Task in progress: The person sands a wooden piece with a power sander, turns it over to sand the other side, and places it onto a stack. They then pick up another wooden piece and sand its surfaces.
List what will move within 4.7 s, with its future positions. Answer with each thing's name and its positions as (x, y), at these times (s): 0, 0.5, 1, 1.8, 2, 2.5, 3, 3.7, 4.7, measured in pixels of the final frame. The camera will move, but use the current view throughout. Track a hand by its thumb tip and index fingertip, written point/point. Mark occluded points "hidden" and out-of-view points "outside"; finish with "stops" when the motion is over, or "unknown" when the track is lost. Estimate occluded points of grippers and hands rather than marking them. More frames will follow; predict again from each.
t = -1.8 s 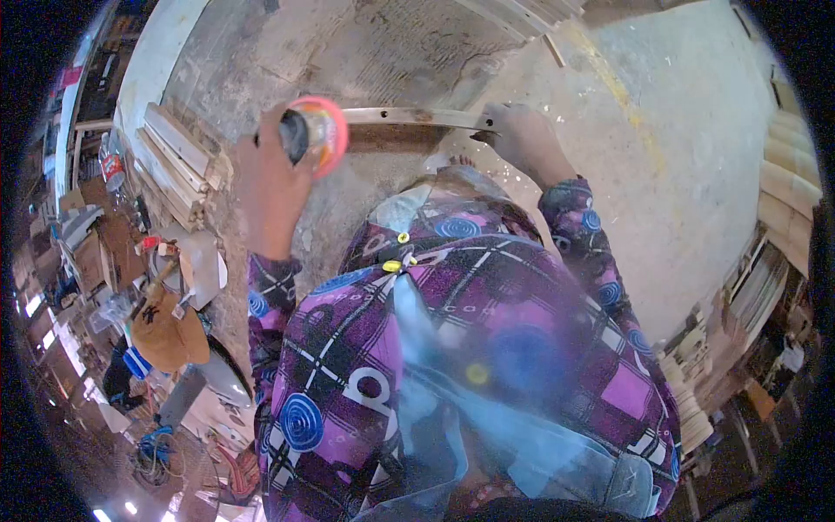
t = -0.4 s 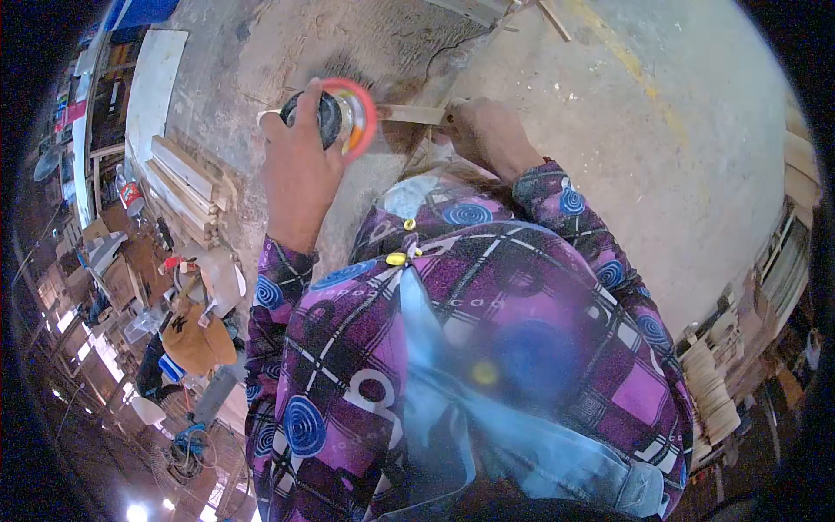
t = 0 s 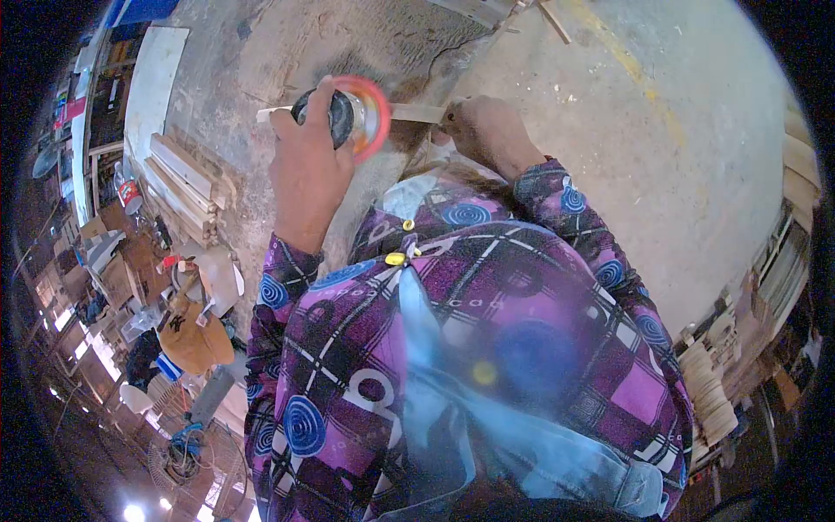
orange and black power sander: (344, 117) (358, 120) (349, 121) (303, 138) (334, 133) (343, 130) (340, 131) (310, 130) (308, 115)
curved wooden slat with holes: (394, 112) (408, 116) (398, 116) (365, 118) (382, 117) (393, 113) (389, 112) (381, 110) (379, 109)
left hand: (344, 141)/(327, 81) (358, 142)/(340, 82) (349, 143)/(334, 83) (301, 156)/(273, 106) (330, 152)/(308, 99) (343, 149)/(323, 93) (342, 149)/(322, 94) (309, 139)/(281, 98) (305, 122)/(281, 81)
right hand: (449, 124)/(448, 127) (447, 127)/(449, 129) (444, 132)/(456, 126) (443, 132)/(454, 123) (439, 133)/(450, 125) (449, 129)/(456, 122) (448, 127)/(456, 121) (457, 132)/(443, 103) (463, 129)/(448, 102)

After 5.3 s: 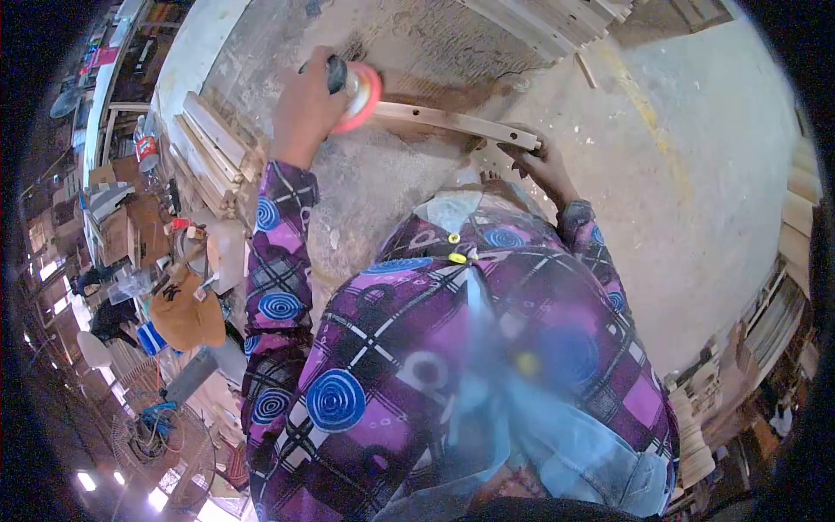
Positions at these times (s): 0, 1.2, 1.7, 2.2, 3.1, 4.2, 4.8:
orange and black power sander: (350, 93) (385, 89) (384, 95) (392, 103) (413, 117) (328, 104) (315, 180)
curved wooden slat with holes: (437, 117) (435, 121) (433, 120) (437, 122) (458, 131) (439, 124) (442, 117)
left hand: (349, 87)/(337, 56) (388, 92)/(376, 52) (385, 102)/(371, 59) (393, 123)/(384, 70) (413, 132)/(413, 83) (331, 110)/(313, 77) (318, 190)/(284, 157)
right hand: (513, 157)/(503, 129) (493, 153)/(511, 149) (504, 154)/(500, 149) (497, 155)/(509, 148) (499, 154)/(500, 152) (525, 167)/(540, 163) (507, 148)/(506, 133)

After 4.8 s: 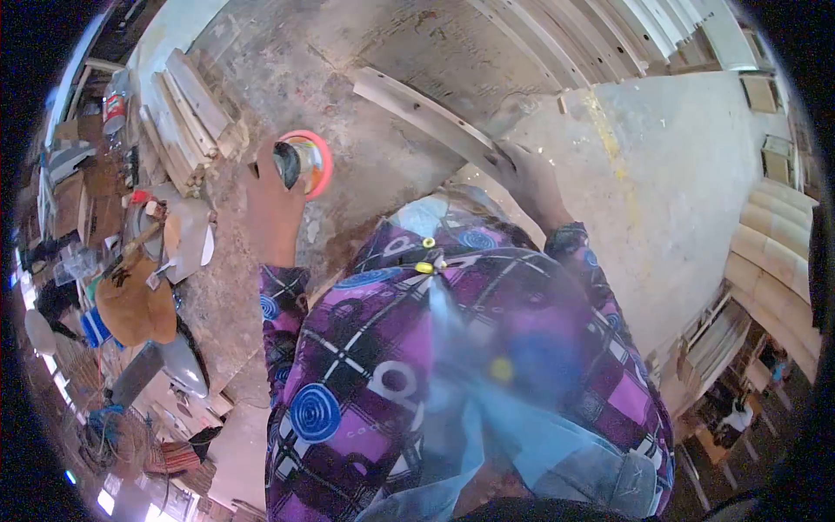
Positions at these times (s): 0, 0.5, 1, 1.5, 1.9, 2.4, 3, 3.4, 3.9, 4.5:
orange and black power sander: (300, 164) (304, 164) (302, 163) (301, 162) (301, 163) (299, 163) (267, 172) (254, 178) (268, 168) (407, 114)
curved wooden slat with holes: (437, 121) (458, 126) (455, 117) (456, 90) outside outside outside outside outside hidden
curved wooden slat with holes: (202, 94) (202, 94) (202, 94) (202, 94) (202, 94) (202, 94) (202, 94) (197, 94) (315, 86) (443, 140)
left hand: (300, 175)/(273, 134) (304, 180)/(274, 140) (302, 172)/(271, 139) (304, 174)/(270, 141) (297, 177)/(264, 138) (300, 179)/(264, 144) (285, 194)/(258, 154) (273, 190)/(256, 148) (282, 184)/(261, 147) (409, 134)/(395, 86)
right hand: (497, 160)/(497, 146) (522, 148)/(521, 147) (494, 171)/(513, 139) (504, 146)/(504, 144) (569, 81)/(594, 45) (607, 5)/outside (317, 47)/(304, 22) (209, 120)/(224, 98) (394, 96)/(391, 101) (469, 187)/(480, 167)

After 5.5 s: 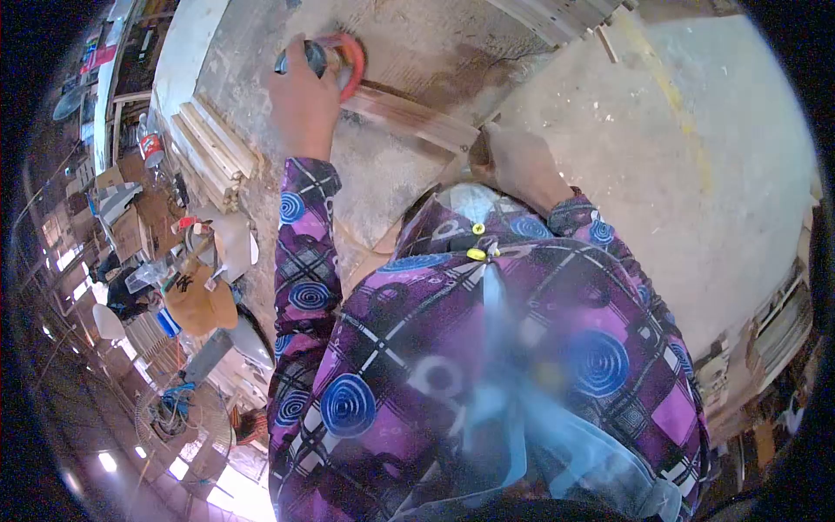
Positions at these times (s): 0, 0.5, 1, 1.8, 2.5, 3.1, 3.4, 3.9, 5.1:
orange and black power sander: (329, 65) (346, 68) (357, 74) (349, 74) (323, 80) (348, 70) (324, 75) (318, 76) (417, 123)
curved wooden slat with holes: (404, 112) (409, 118) (412, 120) (408, 120) (402, 116) (406, 119) (407, 118) (403, 118) (385, 107)
left hand: (337, 63)/(301, 37) (348, 72)/(316, 42) (358, 79)/(326, 45) (350, 78)/(316, 46) (328, 75)/(292, 55) (352, 67)/(321, 42) (324, 80)/(295, 54) (320, 77)/(290, 52) (417, 143)/(417, 99)

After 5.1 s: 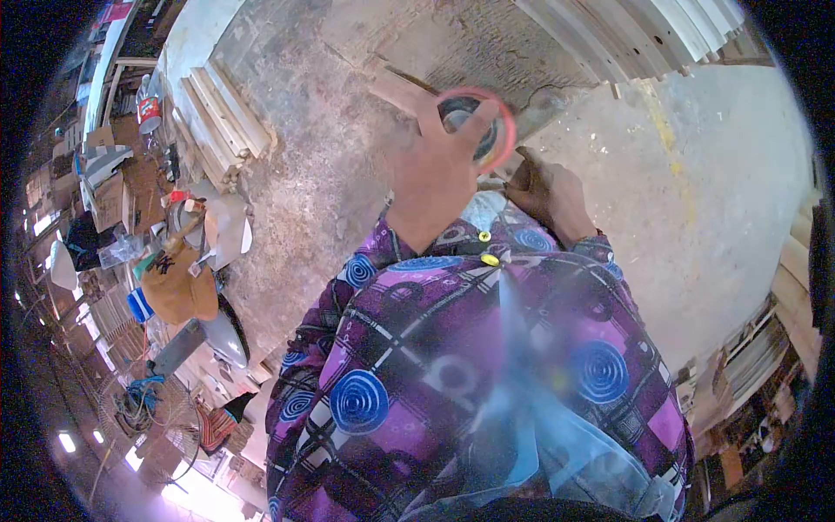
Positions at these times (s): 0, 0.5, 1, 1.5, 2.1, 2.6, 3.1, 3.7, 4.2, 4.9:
orange and black power sander: (475, 129) (389, 108) (398, 94) (385, 142) (370, 124) (366, 77) (371, 90) (367, 86) (363, 83) (338, 84)
curved wooden slat with holes: (428, 107) (455, 118) (463, 116) (467, 125) (440, 115) (441, 117) hidden hidden (530, 162) (456, 123)
left hand: (469, 148)/(482, 105) (383, 124)/(375, 76) (395, 107)/(387, 57) (386, 166)/(375, 109) (364, 142)/(342, 90) (370, 81)/(346, 41) (374, 97)/(350, 51) (435, 125)/(423, 76) (372, 90)/(344, 48) (341, 97)/(309, 58)
right hand: (508, 189)/(518, 154) (516, 181)/(530, 167) (509, 187)/(529, 154) (526, 190)/(531, 158) (516, 169)/(522, 141) (524, 165)/(529, 156) (521, 167)/(528, 156) (524, 170)/(529, 160) (540, 180)/(556, 170) (549, 182)/(558, 174)

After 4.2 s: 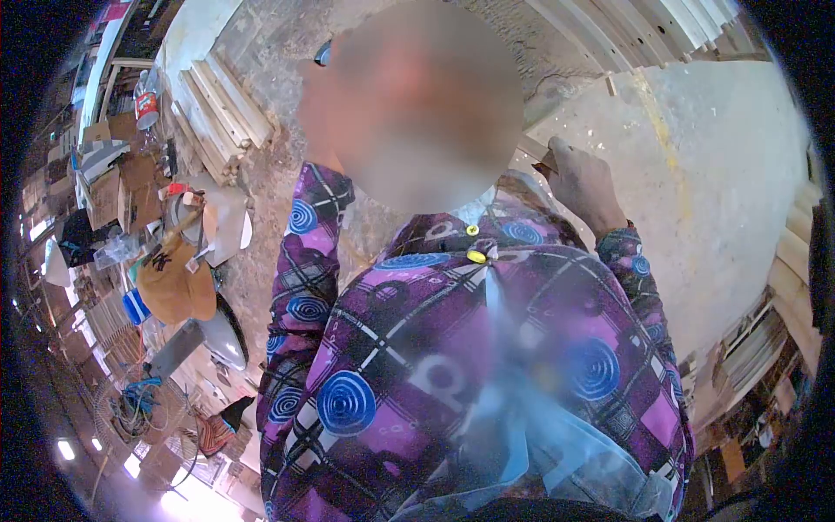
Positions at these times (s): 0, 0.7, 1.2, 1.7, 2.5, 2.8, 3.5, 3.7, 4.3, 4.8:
orange and black power sander: (372, 68) (346, 69) (329, 126) (398, 102) (491, 121) (477, 118) (545, 137) (530, 130) (459, 110) (442, 122)
curved wooden slat with holes: (532, 149) (460, 111) (459, 108) (482, 120) (515, 125) (504, 120) (458, 106) (440, 100) (488, 120) (477, 122)
left hand: (380, 75)/(354, 34) (349, 82)/(318, 43) (331, 140)/(294, 98) (394, 115)/(378, 65) (478, 146)/(499, 91) (465, 135)/(483, 82) (522, 155)/(570, 119) (512, 151)/(552, 110) (458, 130)/(468, 86) (433, 142)/(439, 92)
right hand: (543, 166)/(558, 156) (552, 167)/(561, 159) (530, 158)/(549, 125) (547, 171)/(561, 146) (548, 136)/(534, 128) (548, 126)/(528, 126) (584, 112)/(531, 124) (574, 112)/(528, 126) (552, 134)/(537, 130) (524, 165)/(536, 142)

